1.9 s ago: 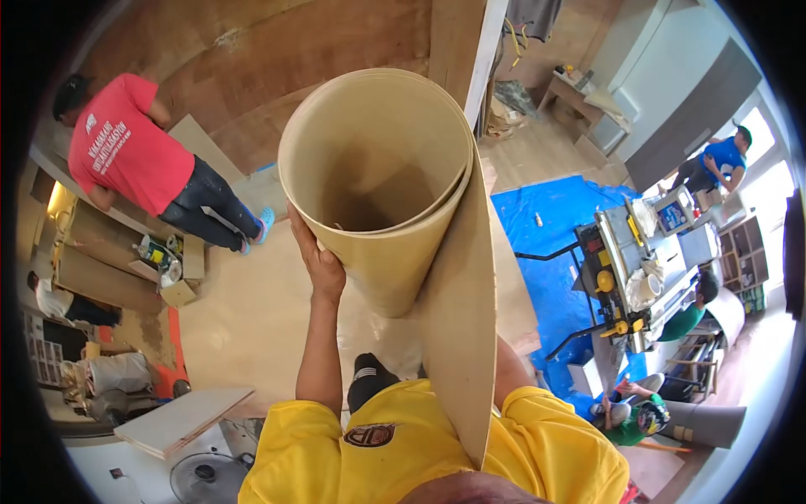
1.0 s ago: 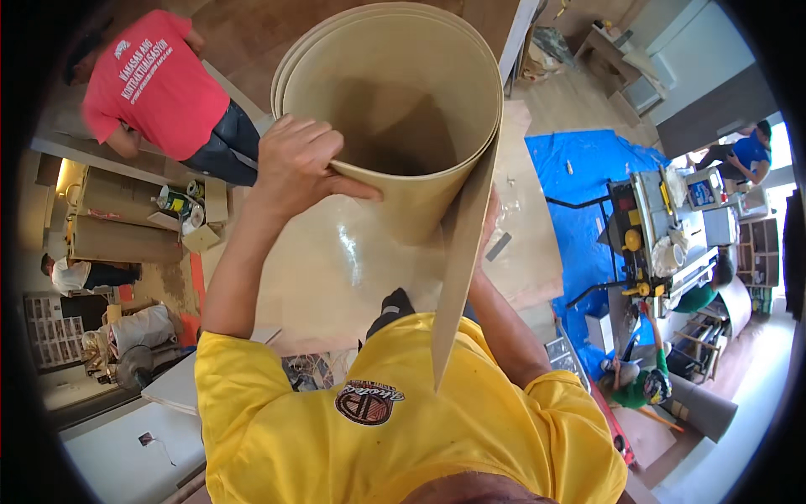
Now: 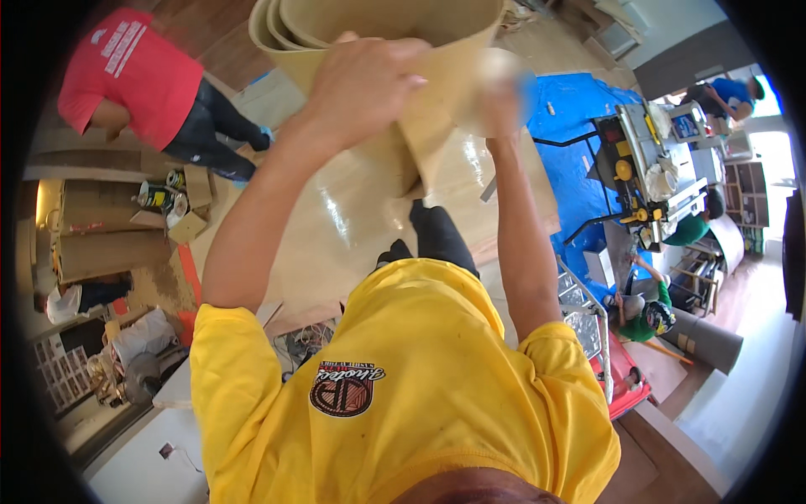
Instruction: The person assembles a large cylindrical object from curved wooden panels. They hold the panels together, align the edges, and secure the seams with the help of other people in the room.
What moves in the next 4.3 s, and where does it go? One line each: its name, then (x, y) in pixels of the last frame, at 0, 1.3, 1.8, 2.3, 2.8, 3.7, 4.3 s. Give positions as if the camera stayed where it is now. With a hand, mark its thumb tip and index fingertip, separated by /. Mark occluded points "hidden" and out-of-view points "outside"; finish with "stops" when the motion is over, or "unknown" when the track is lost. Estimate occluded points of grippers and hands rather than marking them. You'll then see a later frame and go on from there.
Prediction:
rolled tan wood veneer sheet: (384, 82) (374, 35) (336, 36) (245, 70) (215, 111) (115, 154) (104, 142)
left hand: (415, 80)/(417, 57) (334, 30)/(315, 18) (333, 42)/(314, 31) (315, 57)/(310, 61) (245, 121)/(240, 121) (134, 175)/(130, 186) (110, 158)/(108, 164)
right hand: (484, 86)/(503, 75) (656, 167)/(663, 161) (424, 16)/outside (300, 12)/(320, 14) (300, 20)/(308, 16) (106, 130)/(133, 117) (103, 104)/(129, 99)

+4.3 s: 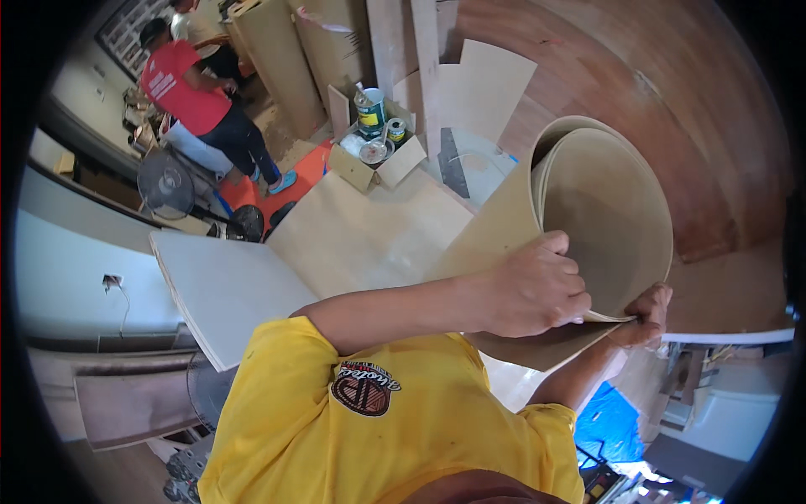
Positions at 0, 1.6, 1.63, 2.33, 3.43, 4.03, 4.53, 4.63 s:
rolled tan wood veneer sheet: (573, 233) (585, 273) (585, 269) (528, 231) (509, 238) (526, 276) (528, 291) (525, 298)
left hand: (573, 317)/(564, 311) (514, 324)/(515, 316) (514, 323)/(515, 315) (542, 313)/(534, 310) (507, 331)/(504, 329) (488, 354)/(486, 348) (460, 352)/(446, 346) (448, 350)/(430, 341)
right hand: (657, 327)/(631, 305) (611, 167)/(626, 132) (608, 163)/(618, 126) (477, 69)/(457, 66) (519, 100)/(506, 84) (530, 73)/(520, 53) (662, 184)/(663, 182) (668, 224)/(669, 219)

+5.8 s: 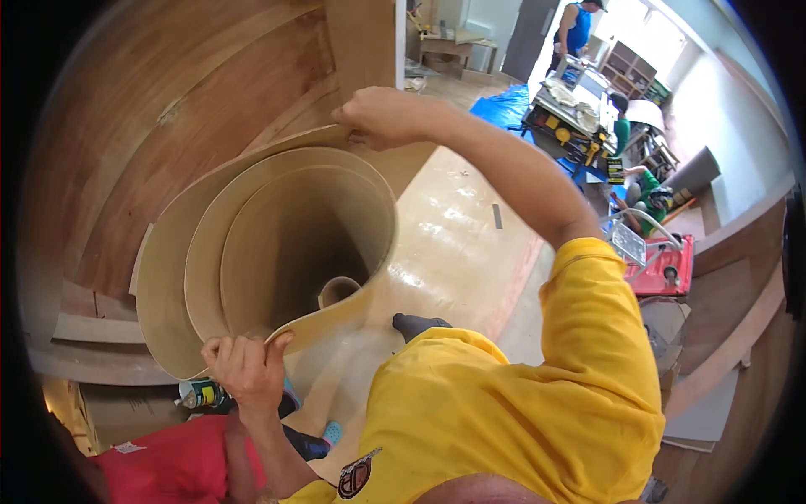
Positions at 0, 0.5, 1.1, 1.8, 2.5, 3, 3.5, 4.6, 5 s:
rolled tan wood veneer sheet: (283, 252) (321, 272) (380, 244) (431, 198) (368, 227) (373, 221) (430, 218) (458, 194) (450, 209)
left hand: (280, 334)/(257, 354) (270, 361)/(226, 338) (379, 395)/(345, 383) (448, 276)/(428, 243) (442, 268)/(430, 259) (433, 270)/(429, 268) (456, 315)/(442, 319) (487, 258)/(479, 252) (491, 286)/(485, 285)
right hand: (353, 138)/(346, 126) (396, 211)/(358, 164) (442, 180)/(406, 130) (492, 149)/(470, 102) (455, 211)/(432, 183) (553, 187)/(569, 163) (512, 139)/(514, 128) (320, 125)/(312, 122) (312, 125)/(307, 127)

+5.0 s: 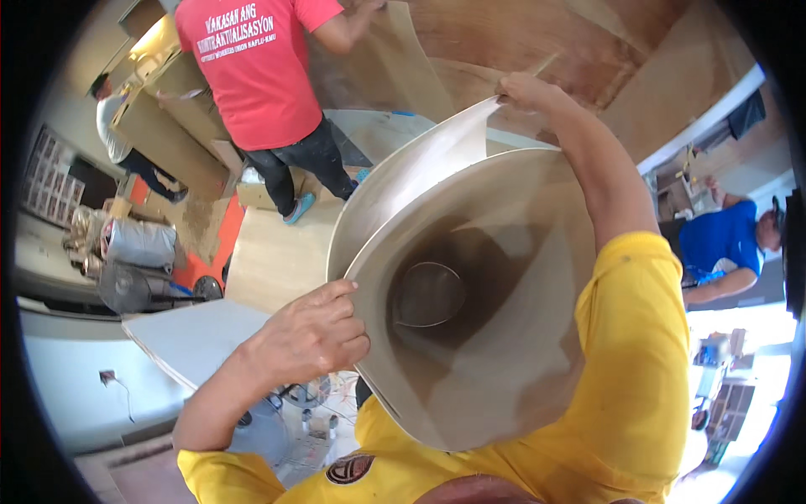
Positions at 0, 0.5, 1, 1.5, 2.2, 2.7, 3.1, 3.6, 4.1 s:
rolled tan wood veneer sheet: (466, 283) (420, 307) (381, 293) (415, 284) (436, 287) (385, 274) (351, 263) (364, 240) (432, 228)
left hand: (354, 351)/(348, 343) (323, 383)/(294, 368) (262, 340)/(242, 325) (258, 336)/(263, 336) (245, 328)/(266, 320) (228, 309)/(227, 304) (247, 297)/(244, 287) (286, 252)/(269, 242) (382, 330)/(347, 301)
right hand: (508, 103)/(505, 100) (556, 126)/(558, 118) (530, 168)/(538, 166) (541, 267)/(551, 263) (594, 246)/(597, 245) (633, 266)/(653, 267) (504, 360)/(524, 367) (496, 252)/(511, 242) (580, 209)/(586, 223)

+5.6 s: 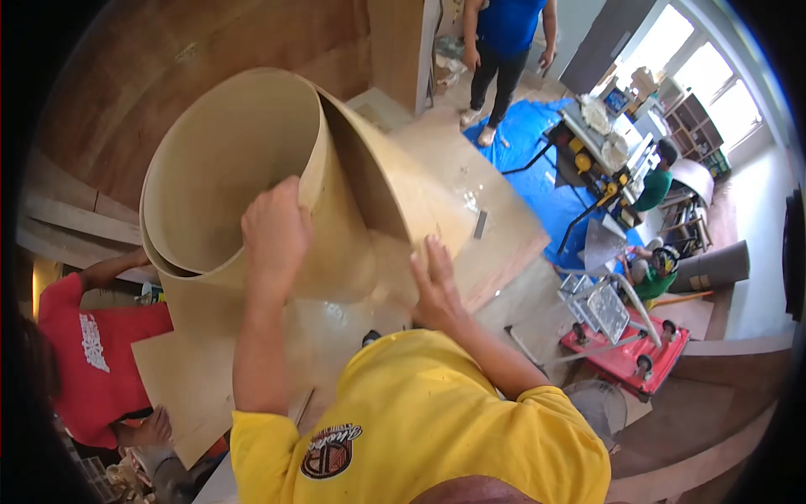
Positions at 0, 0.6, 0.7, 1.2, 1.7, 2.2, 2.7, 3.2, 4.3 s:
rolled tan wood veneer sheet: (296, 189) (233, 232) (228, 233) (219, 226) (237, 222) (215, 220) (276, 166) (407, 87) (442, 37)
left hand: (295, 204)/(291, 202) (257, 215)/(255, 205) (259, 221)/(258, 209) (237, 221)/(243, 212) (241, 212)/(242, 189) (221, 235)/(208, 227) (246, 248)/(229, 238) (336, 166)/(305, 173) (382, 67)/(365, 57)
right hand: (403, 287)/(411, 249) (356, 243)/(360, 230) (308, 262)/(312, 251) (206, 344)/(193, 329) (169, 310)/(165, 294) (246, 281)/(228, 248) (279, 206)/(315, 182) (398, 152)/(443, 144) (411, 54)/(443, 84)

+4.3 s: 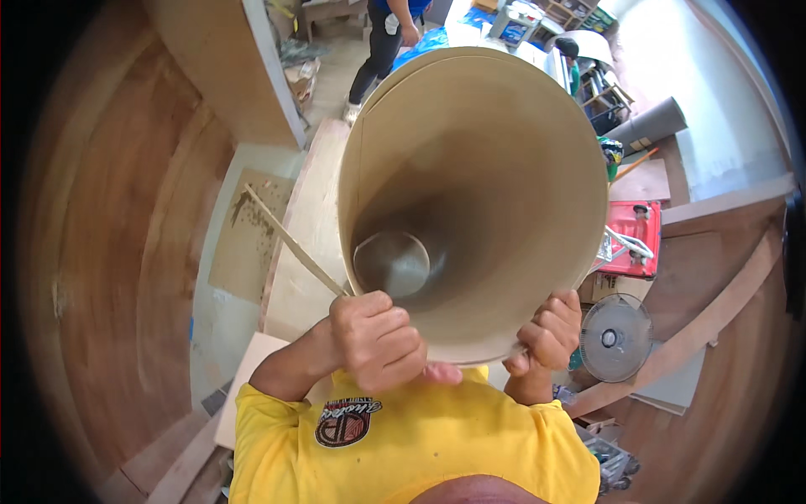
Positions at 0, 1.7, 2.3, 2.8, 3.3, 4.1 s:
rolled tan wood veneer sheet: (460, 214) (340, 148) (250, 174) (230, 292) (449, 450) (596, 449)
left hand: (448, 366)/(395, 354) (396, 132)/(363, 166) (270, 168)/(258, 209) (324, 224)/(346, 293) (539, 367)/(561, 366) (624, 425)/(631, 389)
right hand: (512, 366)/(527, 333) (532, 35)/(513, 55) (426, 8)/(408, 38) (281, 43)/(272, 93) (166, 328)/(225, 360) outside

